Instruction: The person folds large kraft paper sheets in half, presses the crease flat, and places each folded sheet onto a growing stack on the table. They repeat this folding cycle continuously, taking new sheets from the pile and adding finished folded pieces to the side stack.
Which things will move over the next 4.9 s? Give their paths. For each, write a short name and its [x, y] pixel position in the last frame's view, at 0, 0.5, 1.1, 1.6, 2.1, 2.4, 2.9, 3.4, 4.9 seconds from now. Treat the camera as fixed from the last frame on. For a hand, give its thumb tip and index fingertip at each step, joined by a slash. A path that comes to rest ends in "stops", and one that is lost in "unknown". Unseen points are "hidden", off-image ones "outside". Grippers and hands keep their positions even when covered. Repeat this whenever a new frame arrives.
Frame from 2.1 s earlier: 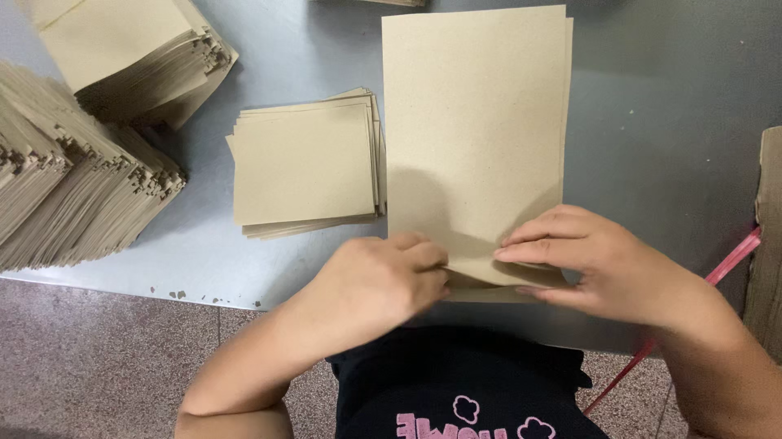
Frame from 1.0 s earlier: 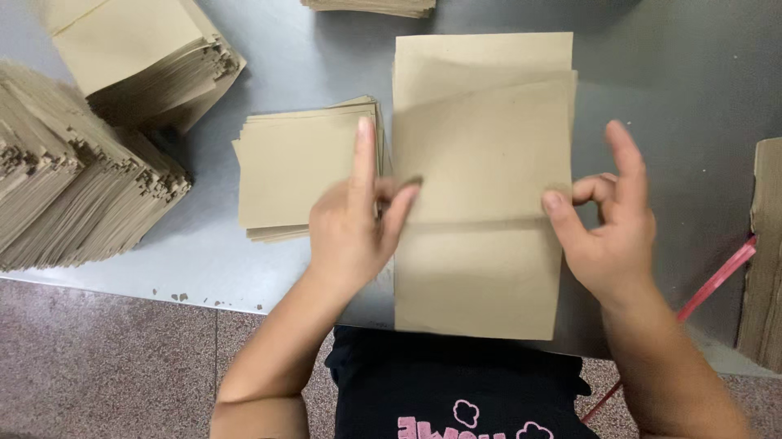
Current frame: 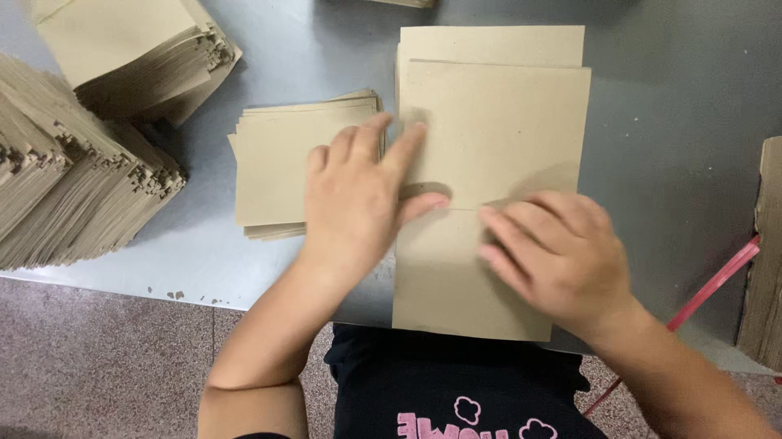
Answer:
kraft paper sheet: [495, 137] [485, 126] [297, 164] [297, 164] [297, 164] [297, 164] [297, 164] [297, 164] hidden
kraft paper sheet: [452, 268] [488, 240] [488, 182] [501, 164] [473, 161] [472, 161] [473, 158] [400, 153] [301, 170]
kraft paper sheet: hidden hidden hidden [478, 267] [478, 267] [478, 267] [478, 267] [478, 267] [487, 192]
left hand: [443, 201]/[417, 124] [454, 204]/[487, 175] [337, 239]/[327, 189] [410, 220]/[401, 138] [414, 214]/[420, 200] [429, 225]/[408, 209] [415, 232]/[405, 157] [382, 239]/[401, 206] [448, 321]/[445, 303]
right hand: [484, 252]/[490, 217] [496, 341]/[482, 299] [527, 308]/[506, 290] [544, 238]/[563, 195] [536, 207]/[555, 159] [534, 220]/[529, 189] [576, 256]/[557, 225] [488, 311]/[485, 276] [497, 327]/[484, 311]

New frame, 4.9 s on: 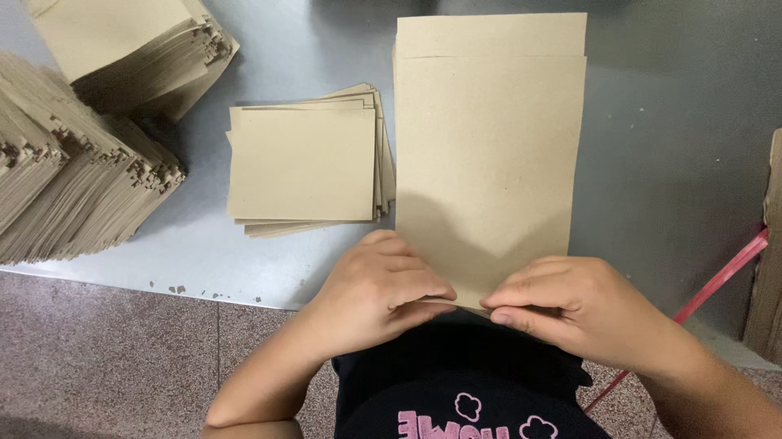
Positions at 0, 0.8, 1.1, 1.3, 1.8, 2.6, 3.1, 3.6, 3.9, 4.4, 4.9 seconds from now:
kraft paper sheet: [487, 185] [487, 182] [488, 182] [501, 147] [492, 139] [492, 137] [490, 127] [304, 156] stops
kraft paper sheet: hidden hidden [464, 272] [464, 272] [464, 272] [464, 272] [483, 245] [503, 160] [487, 161] [488, 157] [486, 167]
left hand: [448, 315]/[445, 297] [435, 376]/[449, 287] [403, 248]/[423, 226] [441, 183]/[409, 117] [438, 157]/[425, 134] [423, 201]/[388, 124] [431, 215]/[459, 184] [347, 241]/[348, 212] [432, 309]/[452, 287] [432, 302]/[448, 276] [413, 286]/[456, 250]
right hand: [498, 322]/[485, 306] [492, 316]/[496, 307] [539, 310]/[532, 259] [557, 203]/[585, 135] [549, 185]/[592, 121] [497, 249]/[491, 216] [487, 342]/[471, 300] [512, 289]/[502, 271] [500, 304]/[490, 281] [501, 300]/[490, 276] [534, 267]/[515, 258]

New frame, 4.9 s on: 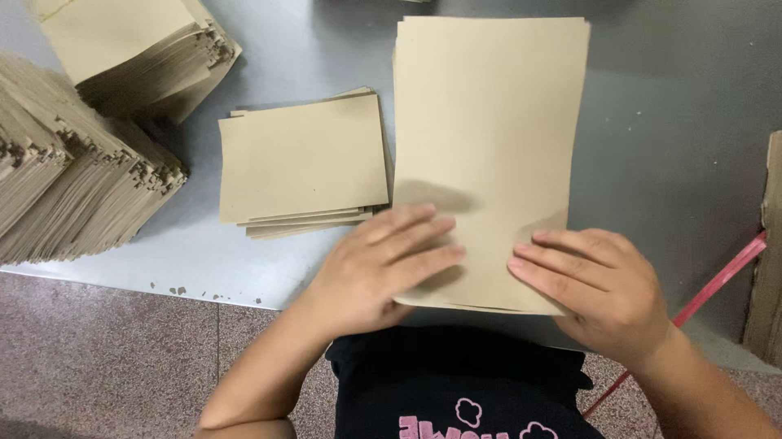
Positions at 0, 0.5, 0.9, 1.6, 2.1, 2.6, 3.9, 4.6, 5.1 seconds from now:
kraft paper sheet: [486, 168] [487, 228] [477, 176] [478, 164] [476, 164] [320, 171] [310, 171] stops
kraft paper sheet: hidden hidden [479, 276] [479, 276] [479, 276] [483, 160] [487, 169] [477, 165] [477, 166]
left hand: [414, 288]/[457, 252] [415, 279]/[436, 262] [417, 227]/[358, 149] [441, 239]/[411, 161] [432, 255]/[455, 214] [331, 239]/[334, 218] [423, 207]/[420, 177] [439, 232]/[413, 195] [429, 252]/[442, 211]
right hand: [534, 269]/[515, 260] [562, 271]/[544, 239] [553, 207]/[618, 134] [472, 267]/[471, 233] [492, 311]/[496, 280] [494, 314]/[490, 283] [559, 196]/[612, 144] [517, 209]/[520, 184] [537, 272]/[554, 231]

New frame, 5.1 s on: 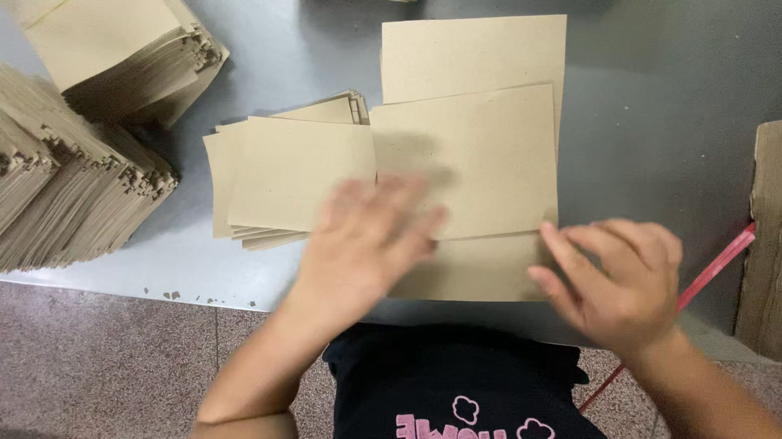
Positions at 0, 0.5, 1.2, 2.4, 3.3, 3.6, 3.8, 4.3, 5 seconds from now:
kraft paper sheet: [464, 165] [291, 180] [282, 177] [282, 177] [282, 177] hidden hidden hidden hidden
kraft paper sheet: [470, 268] [470, 158] [474, 235] [460, 144] [380, 144] [362, 156] [284, 179] [275, 177] [275, 177]
kraft paper sheet: hidden hidden hidden [485, 160] [485, 160] [485, 160] [471, 158] [474, 219] [469, 164]
left hand: [421, 251]/[433, 210] [288, 235]/[296, 216] [402, 264]/[430, 240] [441, 209]/[399, 146] [353, 259]/[394, 211] [342, 223]/[366, 194] [270, 230]/[297, 212] [405, 278]/[427, 254] [416, 202]/[415, 178]
right hand: [529, 269]/[545, 228] [485, 313]/[475, 279] [542, 318]/[533, 270] [448, 247]/[446, 220] [478, 304]/[473, 276] [480, 309]/[470, 280] [479, 317]/[466, 279] [495, 358]/[489, 342] [527, 202]/[572, 134]

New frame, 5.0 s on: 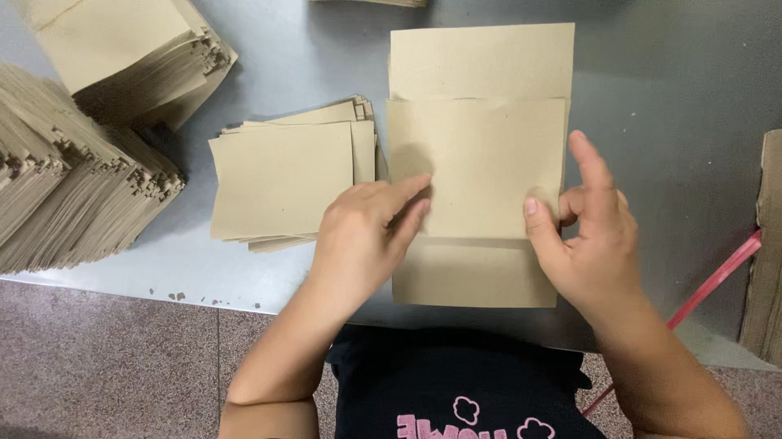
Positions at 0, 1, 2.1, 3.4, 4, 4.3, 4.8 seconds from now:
kraft paper sheet: [477, 168] [481, 169] [279, 179] stops
kraft paper sheet: [474, 273] [474, 273] [481, 186] [480, 160] [484, 167] [481, 161] [286, 173]
left hand: [423, 205]/[422, 181] [429, 249]/[461, 215] [404, 287]/[435, 259] [429, 192]/[427, 144] [422, 226]/[399, 164] [436, 241]/[461, 203] [292, 245]/[290, 212]
right hand: [533, 207]/[580, 139] [497, 305]/[507, 285] [503, 329]/[505, 319] [538, 190]/[568, 131] [517, 264]/[526, 221] [481, 302]/[478, 267] [484, 310]/[477, 277]

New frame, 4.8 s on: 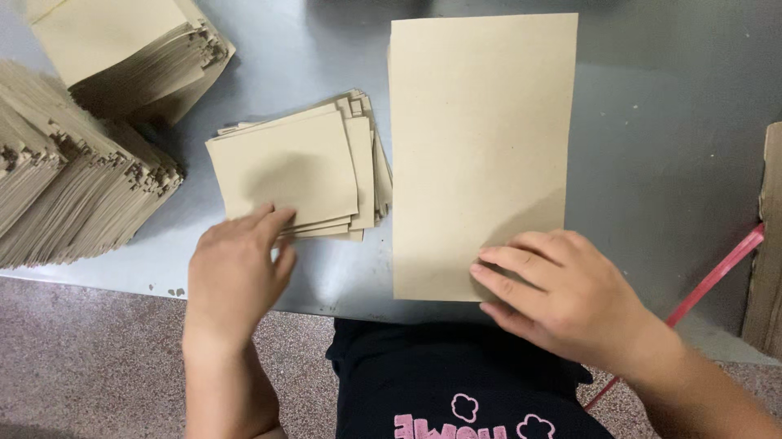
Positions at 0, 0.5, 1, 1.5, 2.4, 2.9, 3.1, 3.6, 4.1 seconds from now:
kraft paper sheet: [285, 168] [284, 168] [284, 168] [391, 230] [464, 249] [493, 344] [502, 320] [293, 166] [287, 169]
left hand: [292, 241]/[290, 208] [452, 304]/[454, 273] [396, 252]/[392, 222] [285, 237]/[279, 209] [397, 235]/[414, 235] [469, 342]/[459, 340] [422, 331]/[424, 327] [259, 226]/[279, 198] [439, 309]/[442, 282]
right hand: [484, 305]/[477, 271] [494, 302]/[486, 272] [495, 307]/[484, 271] [531, 267]/[542, 194] [537, 238]/[525, 238] [517, 302]/[533, 294] [553, 257]/[565, 260] [478, 308]/[474, 274] [483, 313]/[475, 266]

